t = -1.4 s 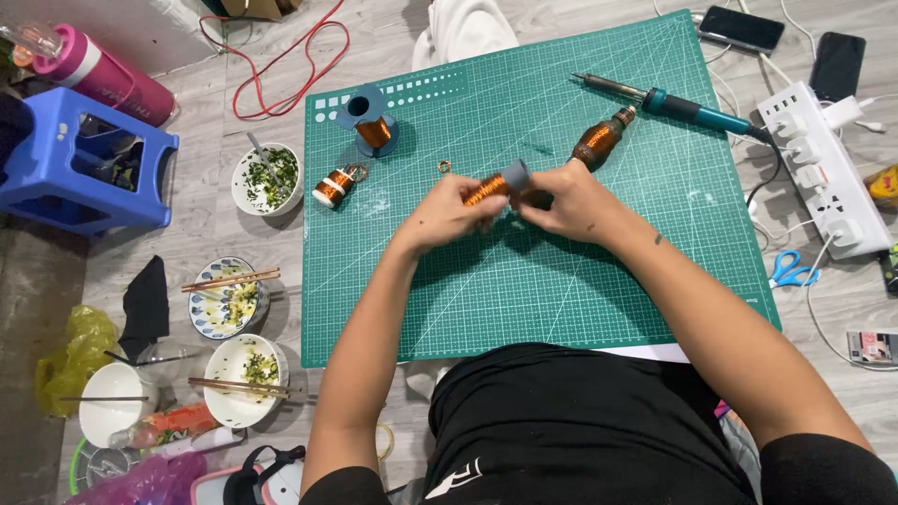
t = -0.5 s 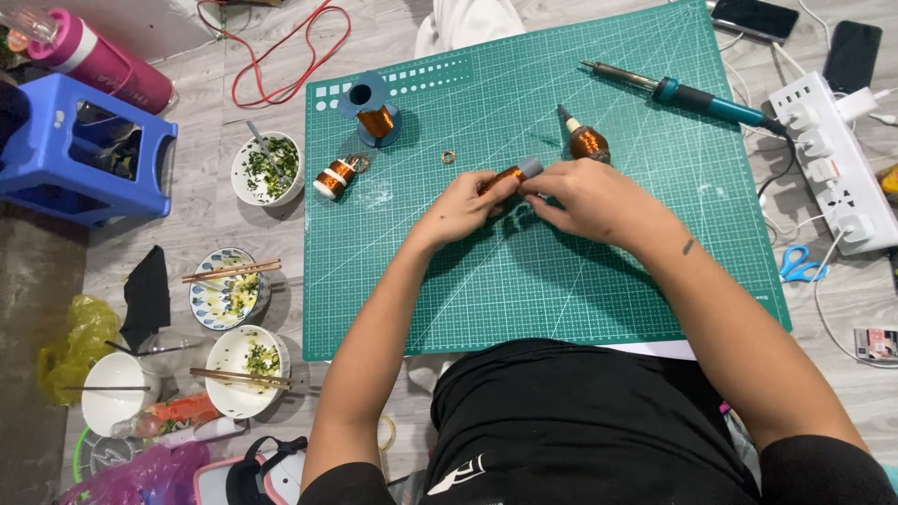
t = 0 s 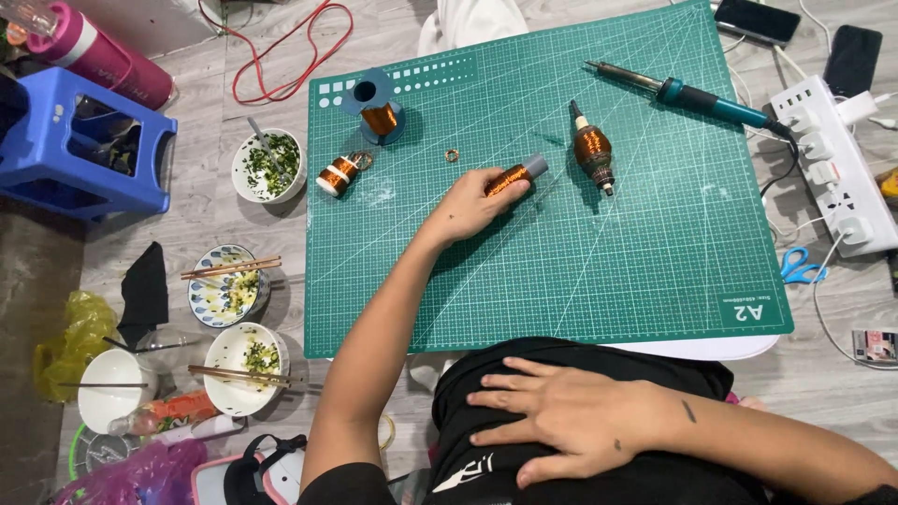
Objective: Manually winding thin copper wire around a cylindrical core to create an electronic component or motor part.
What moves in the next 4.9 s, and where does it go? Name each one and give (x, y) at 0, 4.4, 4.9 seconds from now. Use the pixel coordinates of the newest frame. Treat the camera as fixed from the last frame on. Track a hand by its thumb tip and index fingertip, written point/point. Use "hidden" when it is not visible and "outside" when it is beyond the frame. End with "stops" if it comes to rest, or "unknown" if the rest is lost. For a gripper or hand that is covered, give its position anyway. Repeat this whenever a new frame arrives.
grey tube wound with copper wire: (507, 180) (508, 171) (498, 163)
left hand: (526, 188)/(514, 200) (524, 174)/(518, 188) (512, 167)/(508, 179)

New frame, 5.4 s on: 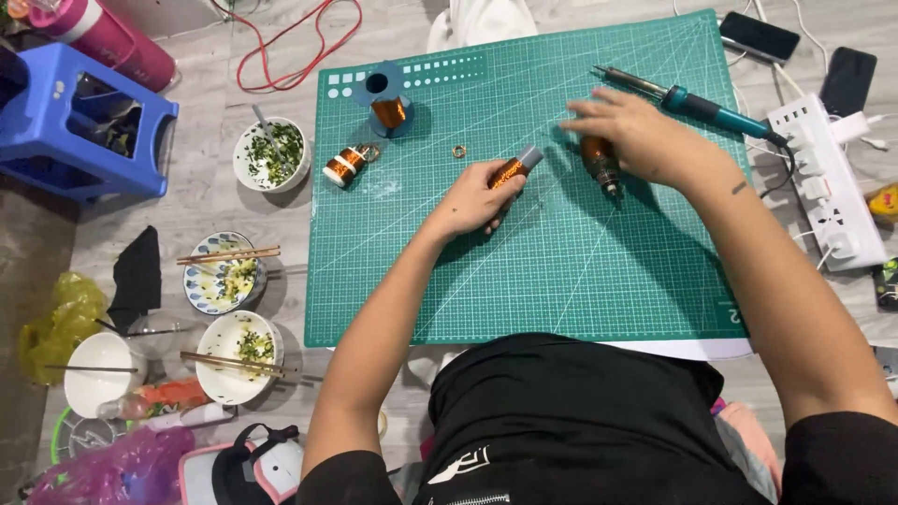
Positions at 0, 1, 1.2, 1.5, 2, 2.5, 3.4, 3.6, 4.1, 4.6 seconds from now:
grey tube wound with copper wire: (509, 173) (325, 106) (263, 116) (365, 118) (484, 149) (498, 144) (520, 178) (538, 188) (529, 177) (538, 142)
bulbous copper wire spindle with metal shaft: (599, 154) (615, 125) (608, 131) (605, 129) (619, 122) stops
left hand: (522, 178)/(517, 194) (339, 99)/(346, 101) (245, 111)/(273, 106) (371, 112)/(390, 119) (515, 158)/(514, 158) (515, 144)/(520, 131) (509, 152)/(532, 136) (519, 170)/(532, 143) (499, 169)/(504, 136) (522, 158)/(505, 123)
right hand: (617, 149)/(568, 123) (657, 130)/(645, 100) (652, 137)/(638, 119) (642, 142)/(632, 106) (531, 182)/(506, 115) (547, 151)/(541, 151) (553, 142)/(551, 137) (554, 142)/(547, 134) (545, 153)/(521, 150) (531, 178)/(520, 178)

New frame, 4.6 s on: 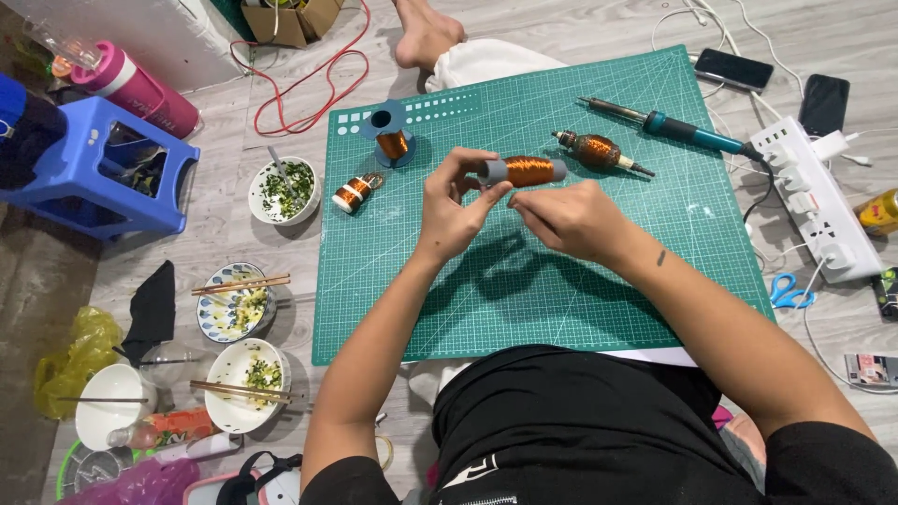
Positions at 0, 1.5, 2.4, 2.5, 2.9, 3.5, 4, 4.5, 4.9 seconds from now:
grey tube wound with copper wire: (528, 171) (523, 199) (503, 201) (503, 209) (510, 194) (500, 193) (491, 203) (493, 199) (486, 191)
left hand: (514, 186)/(498, 155) (502, 198)/(498, 166) (509, 193)/(510, 163) (505, 198)/(510, 169) (475, 191)/(476, 162) (496, 183)/(500, 153) (527, 211)/(523, 203) (517, 208)/(506, 185) (514, 198)/(500, 175)
right hand: (522, 203)/(513, 204) (518, 211)/(510, 222) (545, 182)/(528, 184) (544, 180)/(530, 181) (525, 211)/(531, 222) (535, 188)/(515, 186) (539, 196)/(528, 197) (540, 192)/(529, 191) (542, 183)/(535, 180)

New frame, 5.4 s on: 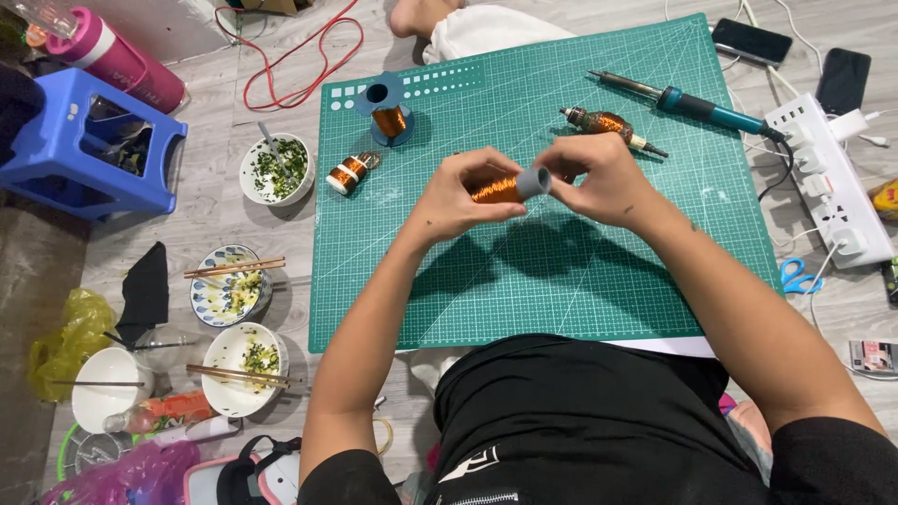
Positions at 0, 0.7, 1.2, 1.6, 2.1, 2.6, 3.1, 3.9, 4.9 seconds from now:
grey tube wound with copper wire: (500, 189) (510, 194) (510, 171) (511, 166) (494, 157) (452, 143) (436, 141) (415, 139) (474, 160)
left hand: (523, 215)/(521, 175) (505, 215)/(509, 174) (523, 190)/(512, 154) (531, 165)/(528, 170) (515, 150)/(517, 165) (467, 125)/(475, 139) (454, 134)/(460, 135) (436, 132)/(437, 131) (498, 160)/(499, 163)
right hand: (533, 175)/(535, 170) (532, 189)/(535, 187) (535, 175)/(536, 172) (538, 170)/(538, 166) (536, 177)/(542, 155) (553, 147)/(545, 142) (602, 108)/(593, 98) (601, 133)/(580, 129) (533, 203)/(514, 160)

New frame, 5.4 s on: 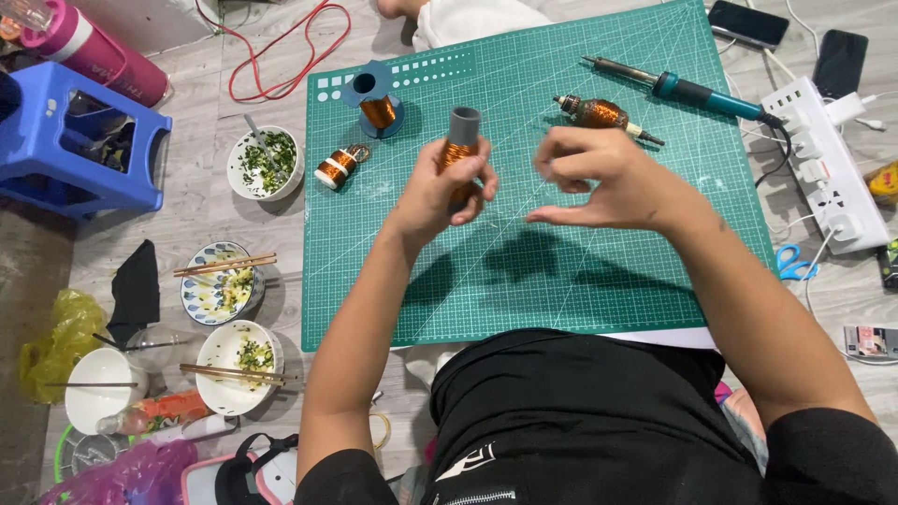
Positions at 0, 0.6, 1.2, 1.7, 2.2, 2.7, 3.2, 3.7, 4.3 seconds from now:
grey tube wound with copper wire: (460, 157) (174, 118) hidden hidden hidden (181, 172) (487, 212) (535, 293) (514, 232)
left hand: (480, 154)/(483, 157) (165, 89)/(173, 93) unknown
right hand: (533, 213)/(588, 198) (777, 190)/(781, 221) (893, 193)/(879, 174) (891, 182)/(883, 168) (880, 161)/(860, 173) (831, 165)/(822, 169) (549, 248)/(539, 228) (556, 227)/(557, 229) (548, 235)/(552, 234)

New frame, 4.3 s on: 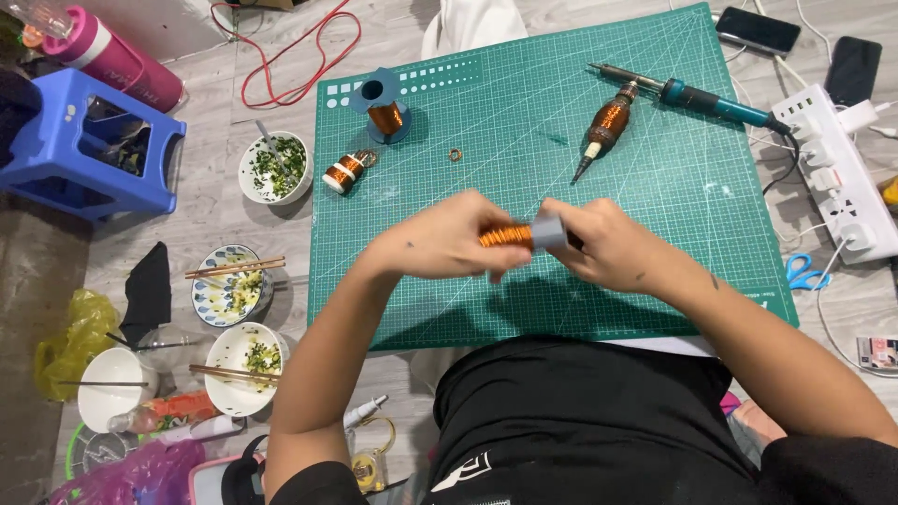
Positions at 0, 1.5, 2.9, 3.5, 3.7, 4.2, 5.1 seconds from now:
grey tube wound with copper wire: (505, 236) (491, 186) (521, 243) (526, 178) (522, 172) (505, 170) (492, 177)
left hand: (528, 262)/(501, 276) (516, 199)/(494, 221) (537, 264)/(521, 262) (543, 190)/(541, 183) (541, 189)/(542, 183) (534, 174)/(532, 176) (529, 182)/(522, 176)
right hand: (540, 237)/(543, 236) (532, 204)/(538, 211) (539, 220)/(552, 220) (548, 180)/(552, 179) (549, 177)/(550, 175) (545, 180)/(543, 178) (555, 167)/(556, 173)

